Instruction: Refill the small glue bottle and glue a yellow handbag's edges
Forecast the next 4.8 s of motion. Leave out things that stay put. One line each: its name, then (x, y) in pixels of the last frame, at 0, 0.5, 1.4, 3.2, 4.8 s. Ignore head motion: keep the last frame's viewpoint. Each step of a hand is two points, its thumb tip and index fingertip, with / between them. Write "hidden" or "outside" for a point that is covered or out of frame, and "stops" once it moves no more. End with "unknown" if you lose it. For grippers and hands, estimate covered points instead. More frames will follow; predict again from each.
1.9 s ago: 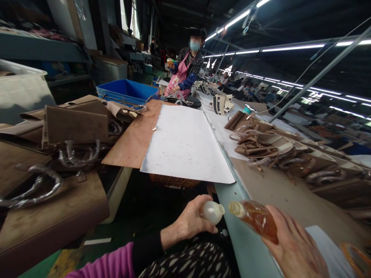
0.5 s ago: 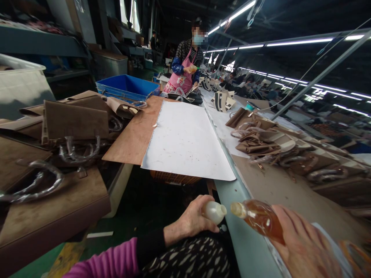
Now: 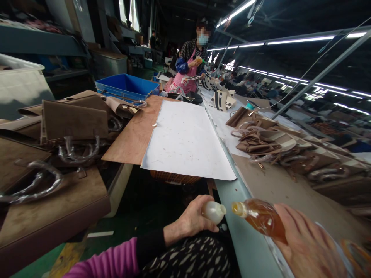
small white squeeze bottle: (214, 212) (214, 212) (214, 214) (216, 217) (219, 220)
large clear bottle of amber glue: (265, 219) (267, 220) (269, 220) (282, 222) (286, 227)
left hand: (220, 236)/(215, 204) (221, 238)/(215, 205) (222, 240)/(217, 207) (224, 244)/(218, 209) (228, 248)/(221, 214)
right hand: (279, 231)/(273, 208) (283, 233)/(276, 209) (287, 232)/(278, 208) (303, 233)/(300, 206) (307, 238)/(289, 204)

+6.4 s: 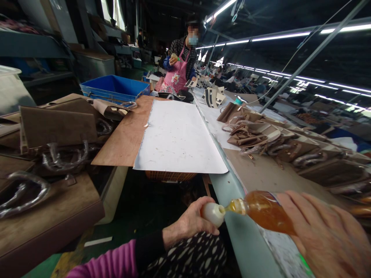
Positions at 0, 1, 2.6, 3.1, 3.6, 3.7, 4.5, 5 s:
left hand: (221, 238)/(215, 206) (222, 241)/(216, 206) (224, 244)/(218, 209) stops

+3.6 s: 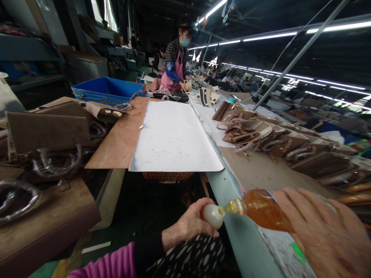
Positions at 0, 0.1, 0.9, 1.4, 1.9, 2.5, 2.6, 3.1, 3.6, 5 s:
large clear bottle of amber glue: (269, 210) (269, 210) (267, 211) (268, 211) (269, 212) (269, 211) (269, 211) (269, 213) (271, 213) (274, 215)
right hand: (297, 228)/(276, 197) (296, 227)/(276, 197) (293, 222)/(275, 190) (297, 220)/(277, 197) (298, 224)/(275, 193) (299, 223)/(276, 192) (299, 223)/(276, 192) (298, 226)/(278, 198) (300, 228)/(279, 201) (305, 224)/(284, 195)

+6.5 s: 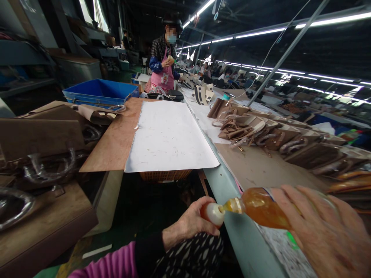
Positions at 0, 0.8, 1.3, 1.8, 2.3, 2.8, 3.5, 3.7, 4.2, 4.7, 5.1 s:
large clear bottle of amber glue: (268, 208) (267, 209) (269, 214) (270, 216) (270, 216) (270, 217) (268, 218) (267, 220) (265, 224) stops
right hand: (297, 215)/(275, 195) (296, 218)/(275, 196) (293, 220)/(279, 197) (290, 225)/(277, 197) (293, 224)/(283, 200) (289, 222)/(281, 200) (288, 228)/(276, 204) (282, 231)/(276, 208) (275, 235)/(274, 212) (273, 237)/(274, 213) (273, 238)/(274, 215)

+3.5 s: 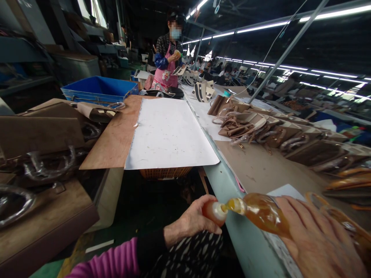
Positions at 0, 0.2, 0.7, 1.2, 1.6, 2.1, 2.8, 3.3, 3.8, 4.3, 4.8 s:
large clear bottle of amber glue: (268, 215) (267, 216) (265, 221) (265, 222) (265, 223) (265, 224) (264, 224) (265, 224) stops
right hand: (288, 224)/(277, 200) (282, 227)/(277, 204) (275, 231)/(274, 208) (273, 233)/(274, 210) (273, 233)/(274, 211) (274, 236)/(274, 211) (276, 236)/(274, 212) (276, 236)/(275, 212) stops

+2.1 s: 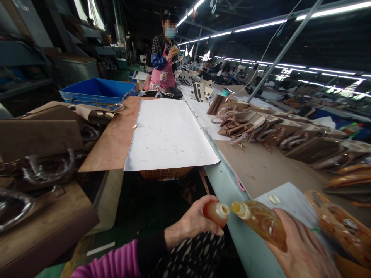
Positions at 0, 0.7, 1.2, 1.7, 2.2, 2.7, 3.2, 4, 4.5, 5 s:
large clear bottle of amber glue: (265, 223) (265, 223) (266, 223) (267, 224) (267, 224) (268, 225) (268, 225) (262, 223) (261, 225) (264, 234)
left hand: (225, 241)/(218, 203) (227, 240)/(218, 204) (229, 243)/(218, 205) (231, 243)/(219, 205) (230, 243)/(220, 205) (230, 241)/(220, 204) (229, 241)/(220, 205) (230, 240)/(220, 203) (226, 240)/(221, 206) (222, 249)/(223, 215)
right hand: (275, 235)/(275, 210) (277, 235)/(275, 211) (277, 235)/(275, 211) (279, 237)/(276, 212) (278, 236)/(277, 213) (279, 237)/(277, 212) (278, 236)/(278, 213) (277, 234)/(271, 211) (278, 236)/(266, 211) (282, 240)/(265, 216)

